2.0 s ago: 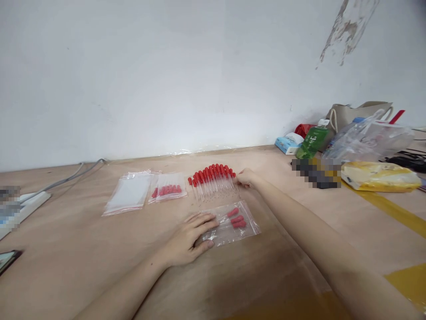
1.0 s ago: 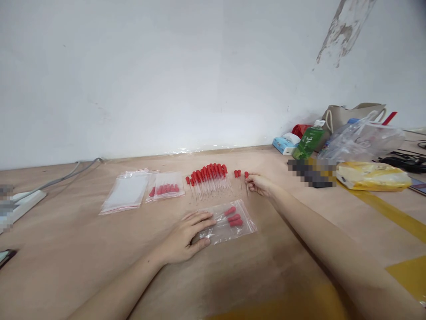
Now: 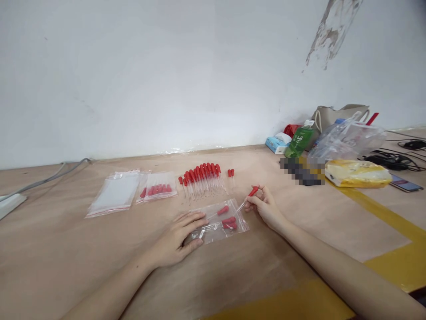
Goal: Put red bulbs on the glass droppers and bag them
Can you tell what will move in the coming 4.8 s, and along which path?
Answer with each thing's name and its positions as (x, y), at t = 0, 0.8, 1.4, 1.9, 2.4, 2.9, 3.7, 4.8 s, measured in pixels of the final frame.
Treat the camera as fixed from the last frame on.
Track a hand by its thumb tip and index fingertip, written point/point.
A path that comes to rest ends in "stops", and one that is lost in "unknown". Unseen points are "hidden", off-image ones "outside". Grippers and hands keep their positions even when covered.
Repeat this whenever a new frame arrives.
glass dropper with red bulb: (248, 198) (230, 211) (219, 219) (219, 219) (219, 219) (219, 219) hidden hidden
glass dropper with red bulb: (234, 180) (234, 180) (234, 180) (231, 178) (252, 191) (245, 198) (224, 212) (216, 214)
right hand: (246, 197)/(254, 188) (238, 209)/(238, 203) (233, 182)/(238, 183) (225, 176)/(231, 173) (253, 186)/(262, 176) (244, 195)/(253, 189) (232, 206)/(235, 204) (235, 200)/(234, 200)

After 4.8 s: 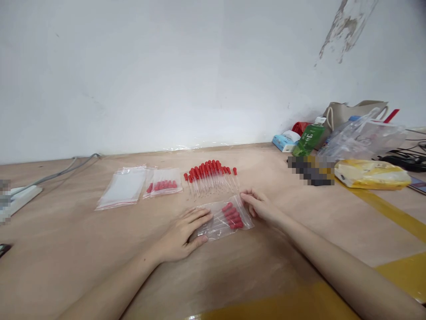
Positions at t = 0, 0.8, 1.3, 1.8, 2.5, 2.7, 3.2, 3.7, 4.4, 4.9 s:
clear zip bag: (224, 218) (213, 216) (172, 179) (167, 179) stops
clear zip bag: (122, 187) (122, 187) (122, 187) (125, 185) (141, 176) (214, 208) (212, 234) (223, 230) (228, 224) (229, 223)
glass dropper with red bulb: (236, 179) (236, 179) (236, 179) (236, 179) (236, 179) (236, 179) (236, 179) (236, 179) (248, 187) (259, 197)
left hand: (206, 238)/(215, 216) (210, 216)/(214, 206) (181, 181)/(174, 170) (141, 179)/(132, 180) (144, 183)/(148, 177) (200, 220)/(206, 205) (209, 238)/(214, 215) (215, 249)/(227, 232) (216, 240)/(224, 221) (217, 243)/(225, 222)
right hand: (241, 197)/(239, 197) (230, 219)/(222, 216) (243, 206)/(247, 208) (246, 201)/(249, 203) (245, 201)/(248, 203) (244, 202)/(247, 204) (244, 202)/(247, 204) (241, 183)/(245, 182) (248, 179)/(251, 169) (260, 189)/(265, 182)

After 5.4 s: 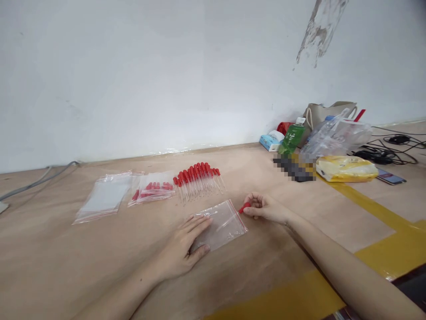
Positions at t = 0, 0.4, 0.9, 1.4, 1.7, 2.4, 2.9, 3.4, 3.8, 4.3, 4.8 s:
glass dropper with red bulb: (236, 214) (232, 219) (220, 228) stops
glass dropper with red bulb: hidden hidden (220, 180) (221, 179) (226, 177) (233, 205) (221, 219) (219, 221) stops
glass dropper with red bulb: hidden hidden hidden hidden hidden hidden hidden hidden hidden (217, 180) (233, 178)
left hand: (207, 246)/(214, 220) (208, 245)/(215, 221) (198, 243)/(208, 227) (198, 239)/(206, 223) (198, 241)/(207, 225) (199, 240)/(204, 214) (201, 242)/(205, 215) (201, 242)/(206, 216) (201, 244)/(209, 223) (201, 244)/(208, 224) unknown
right hand: (245, 212)/(248, 206) (240, 224)/(242, 213) (234, 224)/(231, 226) (221, 179)/(224, 176) (223, 175)/(224, 166) (242, 199)/(245, 197) (236, 221)/(227, 218) unknown

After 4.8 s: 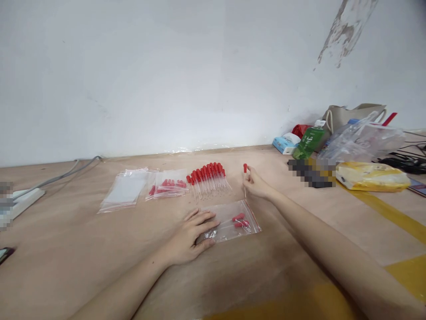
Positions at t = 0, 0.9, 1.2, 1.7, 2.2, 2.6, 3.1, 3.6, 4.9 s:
glass dropper with red bulb: (246, 179) (259, 198) (245, 211) (231, 218) hidden hidden hidden hidden hidden
glass dropper with red bulb: hidden hidden hidden hidden (225, 179) (223, 176) (265, 193) (263, 196) (230, 215)
right hand: (244, 183)/(246, 169) (258, 195)/(264, 193) (254, 211)/(252, 207) (247, 209)/(245, 208) (220, 175)/(224, 177) (223, 172)/(224, 178) (259, 192)/(266, 183) (266, 190)/(266, 191) (241, 209)/(241, 208)

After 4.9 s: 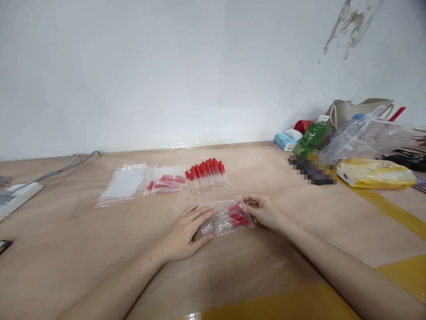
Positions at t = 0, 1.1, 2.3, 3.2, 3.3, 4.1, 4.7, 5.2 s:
glass dropper with red bulb: hidden (227, 178) (263, 178) (256, 191) (258, 191) (236, 206) (230, 208) hidden
right hand: (239, 205)/(240, 205) (226, 179)/(227, 175) (259, 180)/(261, 184) (252, 189)/(261, 179) (253, 190)/(261, 182) (249, 202)/(249, 194) (244, 204)/(235, 189) (244, 192)/(243, 191)

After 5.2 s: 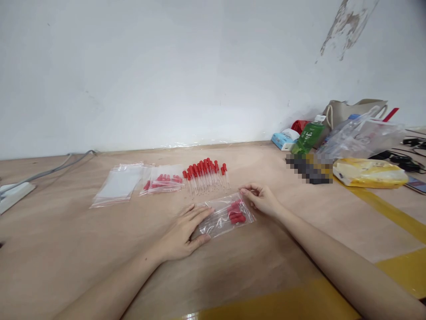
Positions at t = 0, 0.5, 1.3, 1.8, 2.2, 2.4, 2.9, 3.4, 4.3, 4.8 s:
clear zip bag: (226, 216) (225, 216) (224, 215) (242, 202) (252, 171) (248, 173) stops
clear zip bag: (120, 184) (120, 184) (120, 184) (120, 184) (121, 181) (121, 182) (124, 180) (230, 248) (209, 239) (204, 240)
right hand: (242, 191)/(240, 191) (239, 202)/(235, 201) (240, 191)/(241, 195) (252, 185)/(249, 187) (265, 172)/(266, 171) (258, 178)/(265, 177) (265, 182)/(272, 176) (240, 201)/(236, 196) (232, 231)/(227, 214) (235, 256)/(216, 233)

